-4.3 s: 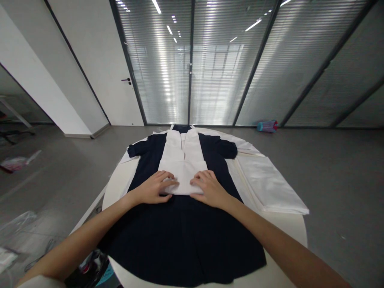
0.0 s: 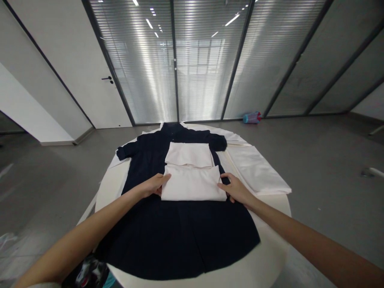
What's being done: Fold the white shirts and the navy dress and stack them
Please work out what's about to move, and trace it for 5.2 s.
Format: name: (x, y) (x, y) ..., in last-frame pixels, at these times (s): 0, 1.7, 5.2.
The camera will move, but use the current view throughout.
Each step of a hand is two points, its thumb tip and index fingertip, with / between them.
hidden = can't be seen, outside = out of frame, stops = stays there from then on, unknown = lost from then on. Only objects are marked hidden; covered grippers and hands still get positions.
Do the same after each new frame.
white shirt: (192, 172) (193, 172) (186, 161)
right hand: (218, 183)/(219, 179) (192, 149)/(194, 141) (192, 158)/(193, 148)

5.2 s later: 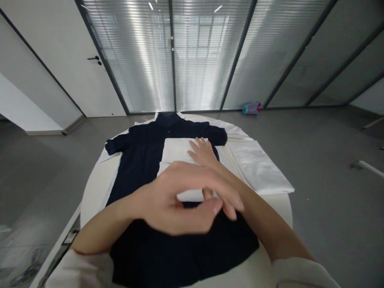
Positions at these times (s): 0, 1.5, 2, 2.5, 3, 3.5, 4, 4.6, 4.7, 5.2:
white shirt: (183, 156) (189, 166) (190, 167) (189, 166) (189, 170) (190, 167) (190, 165) (191, 178) (190, 179) (191, 182)
left hand: (203, 225)/(222, 227) (175, 160)/(168, 143) (174, 151)/(168, 145) (174, 158)/(175, 143) (183, 148)/(184, 139) (170, 142)/(165, 135) (169, 136)/(169, 130) (159, 183)/(168, 179) (160, 183)/(169, 179) (167, 196)/(174, 195)
right hand: (189, 152)/(191, 142) (204, 156)/(212, 133) (207, 149)/(211, 148) (207, 151)/(208, 144) (187, 149)/(189, 138) (204, 142)/(209, 140) (205, 138)/(209, 129) (217, 180)/(210, 167) (217, 180)/(210, 170) (209, 199)/(210, 194)

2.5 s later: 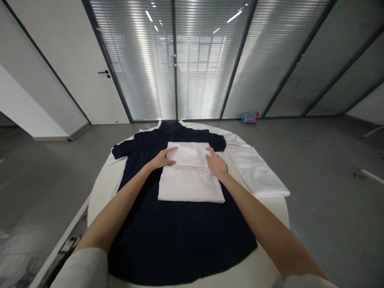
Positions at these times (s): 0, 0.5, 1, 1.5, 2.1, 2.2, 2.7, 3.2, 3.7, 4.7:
white shirt: (190, 171) (190, 175) (191, 172) (191, 169) (192, 181) (192, 182) (192, 185) (192, 186) (195, 185) (266, 158)
left hand: (176, 163)/(177, 149) (184, 154)/(185, 145) (173, 148)/(168, 142) (172, 143)/(172, 137) (162, 184)/(171, 181) (163, 185)/(171, 181) (169, 198)/(176, 197) (178, 175)/(182, 171) (178, 202)/(187, 186) (245, 147)/(246, 149)
right hand: (207, 157)/(208, 151) (188, 154)/(190, 145) (204, 148)/(209, 147) (205, 145)/(208, 136) (217, 184)/(209, 171) (217, 184)/(209, 174) (209, 200)/(210, 197) (179, 186)/(183, 169) (202, 169)/(203, 166) (285, 170)/(280, 159)

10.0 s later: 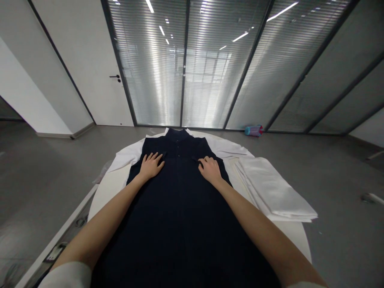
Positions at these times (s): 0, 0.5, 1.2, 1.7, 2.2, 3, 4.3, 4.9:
left hand: (164, 162)/(163, 154) (163, 162)/(163, 155) (172, 142)/(171, 134) (174, 137)/(170, 128) (176, 143)/(178, 138) (186, 142)/(181, 135) (183, 157)/(185, 155) (243, 257)/(260, 265)
right hand: (201, 163)/(199, 161) (200, 165)/(199, 161) (200, 165)/(199, 161) (200, 165)/(199, 161) (200, 165)/(199, 161) (200, 165)/(199, 161) (198, 164)/(199, 160) (228, 148)/(223, 146)

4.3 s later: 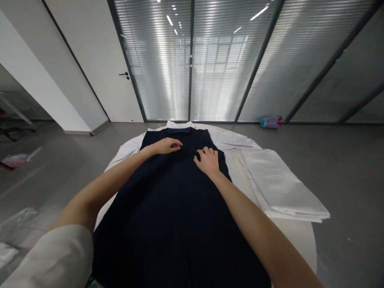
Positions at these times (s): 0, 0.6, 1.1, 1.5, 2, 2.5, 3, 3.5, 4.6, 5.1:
navy dress: (179, 192) (179, 192) (172, 192) (171, 195) (165, 198) (158, 197) (153, 201) (150, 196) (170, 191) (175, 191)
left hand: (180, 149)/(183, 147) (228, 249)/(246, 260) (249, 261)/(268, 260) (236, 256)/(236, 252) (191, 255)/(195, 251) (165, 268)/(165, 265) (123, 205)/(129, 202) (103, 186)/(106, 188) (172, 138)/(172, 136) (179, 134)/(176, 138)
right hand: (196, 156)/(197, 152) (222, 137)/(217, 136) (224, 148)/(222, 148) (213, 146)/(216, 147) (199, 137)/(202, 137) (179, 140)/(181, 137) (153, 146)/(153, 146) (85, 268)/(71, 270) (140, 271)/(150, 270) (154, 278)/(158, 264)

